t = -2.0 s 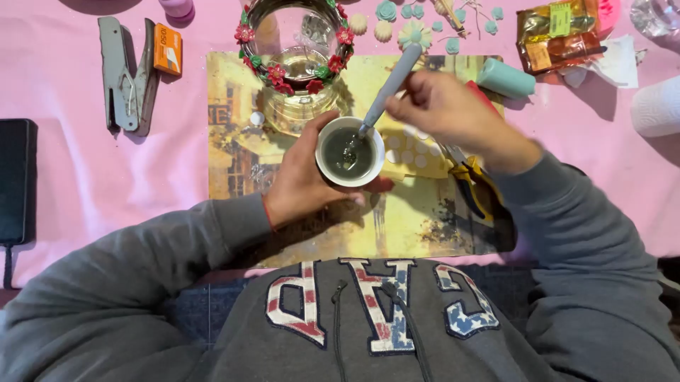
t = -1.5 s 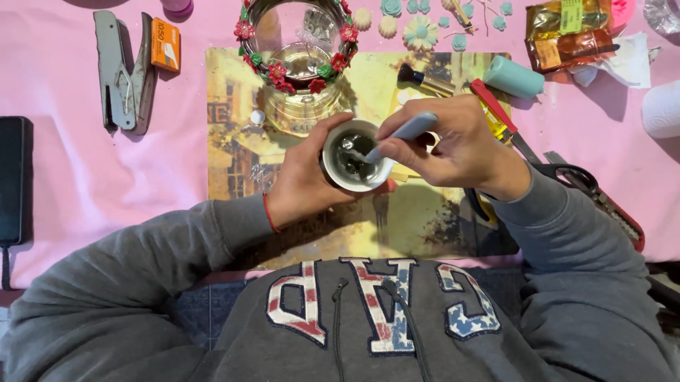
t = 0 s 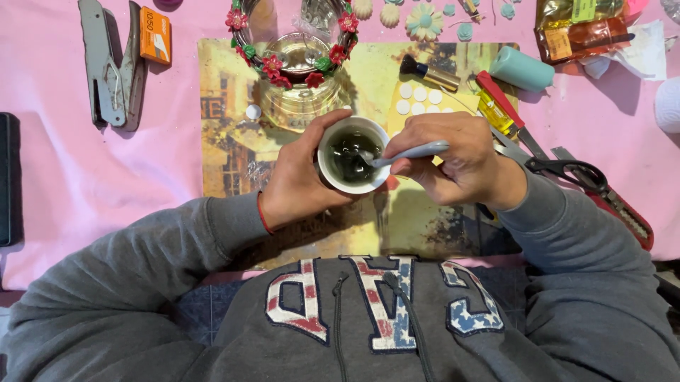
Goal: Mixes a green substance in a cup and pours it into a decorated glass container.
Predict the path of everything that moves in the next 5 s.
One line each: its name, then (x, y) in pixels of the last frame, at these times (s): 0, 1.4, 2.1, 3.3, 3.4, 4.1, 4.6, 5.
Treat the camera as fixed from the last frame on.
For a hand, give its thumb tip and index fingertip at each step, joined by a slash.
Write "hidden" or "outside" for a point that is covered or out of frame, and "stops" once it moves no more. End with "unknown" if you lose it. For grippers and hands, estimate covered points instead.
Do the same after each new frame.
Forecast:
metal spoon with gray handle: (395, 158) (400, 166) (403, 161) (404, 159) (402, 165) (401, 168) (408, 145) (391, 166)
right hand: (391, 165)/(386, 158) (396, 168)/(388, 169) (396, 166)/(392, 162) (397, 163)/(391, 159) (397, 169)/(390, 167) (395, 171)/(388, 168) (405, 140)/(396, 141) (384, 168)/(374, 163)

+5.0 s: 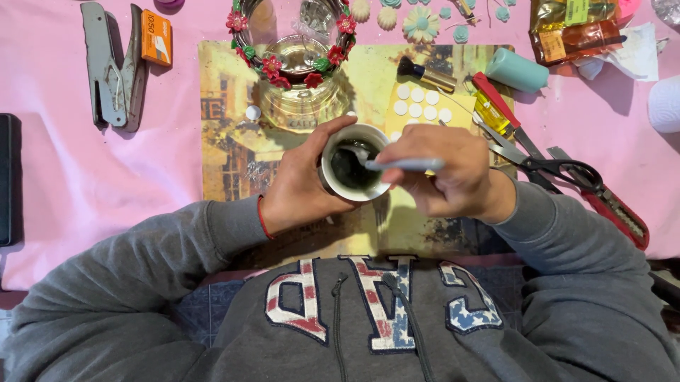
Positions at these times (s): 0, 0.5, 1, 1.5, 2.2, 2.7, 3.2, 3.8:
metal spoon with gray handle: (390, 164) (396, 181) (396, 158) (411, 134) (400, 157) (394, 174) (402, 161) (398, 157)
right hand: (383, 167)/(373, 162) (393, 192)/(387, 185) (392, 166)/(386, 157) (413, 114)/(411, 129) (391, 163)/(392, 157) (386, 184)/(390, 177) (395, 163)/(401, 162) (391, 160)/(392, 158)

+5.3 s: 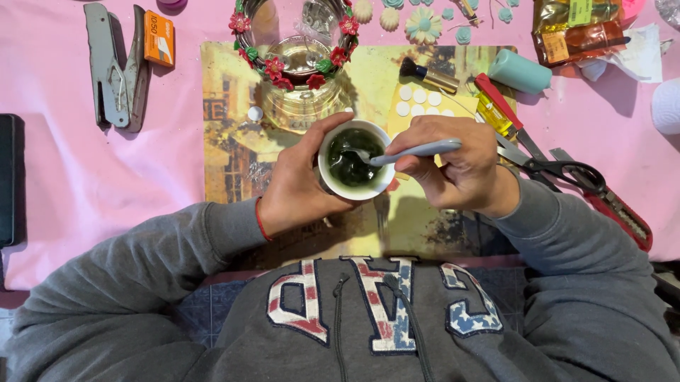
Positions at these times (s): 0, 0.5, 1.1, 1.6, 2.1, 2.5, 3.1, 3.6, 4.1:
metal spoon with gray handle: (399, 156) (395, 174) (402, 168) (404, 160) (398, 163) (406, 161) (412, 152) (420, 161) (405, 153)
right hand: (391, 160)/(392, 155) (391, 178)/(385, 175) (397, 171)/(390, 169) (397, 164)/(392, 160) (395, 168)/(388, 163) (401, 164)/(394, 162) (414, 151)/(411, 146) (422, 170)/(417, 157) (398, 157)/(399, 149)

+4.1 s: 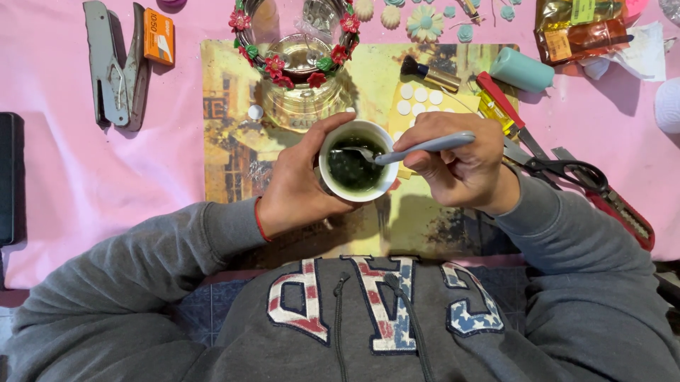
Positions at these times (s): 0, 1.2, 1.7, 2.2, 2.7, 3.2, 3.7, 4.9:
metal spoon with gray handle: (406, 153) (411, 152) (410, 162) (404, 165) (417, 163) (399, 163) (406, 171) (410, 165)
right hand: (399, 157)/(399, 149) (404, 155)/(406, 151) (402, 170)/(405, 159) (394, 169)/(398, 165) (412, 165)/(413, 160) (394, 165)/(394, 162) (399, 178)/(401, 174) (404, 173)/(401, 163)

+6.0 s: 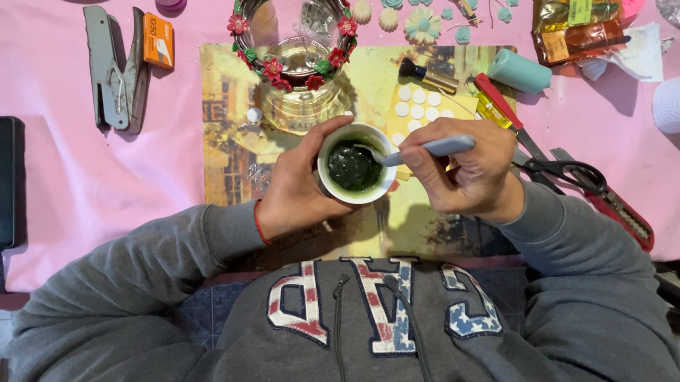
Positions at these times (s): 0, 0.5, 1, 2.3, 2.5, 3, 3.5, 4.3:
metal spoon with gray handle: (410, 155) (400, 150) (398, 162) (407, 144) (411, 139) (396, 163) (413, 168) (410, 159)
right hand: (403, 151)/(406, 154) (400, 145)/(399, 142) (391, 167)/(394, 164) (405, 132)/(396, 141) (415, 129)/(406, 128) (393, 167)/(394, 160) (413, 177)/(409, 166) (404, 153)/(410, 157)

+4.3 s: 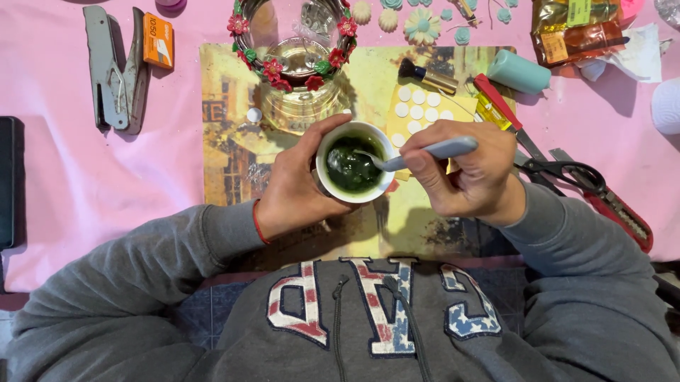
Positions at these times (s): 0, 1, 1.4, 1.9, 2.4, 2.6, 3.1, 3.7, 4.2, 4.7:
metal spoon with gray handle: (410, 159) (402, 161) (378, 202) (386, 179) (386, 204) (394, 200) (411, 159) (423, 146) (423, 157) (413, 175)
left hand: (371, 197)/(346, 117) (362, 207)/(355, 123) (359, 204)/(353, 124) (363, 204)/(355, 124) (361, 204)/(353, 121) (363, 204)/(352, 120) (364, 202)/(354, 121) (368, 198)/(347, 114) (369, 198)/(347, 115) (363, 195)/(343, 114)
right hand: (404, 154)/(410, 158) (396, 163)/(399, 160) (381, 229)/(380, 212) (383, 196)/(385, 178) (391, 228)/(388, 215) (402, 227)/(397, 208) (417, 181)/(410, 162) (425, 157)/(423, 147) (423, 146)/(426, 154) (423, 160)/(420, 152)

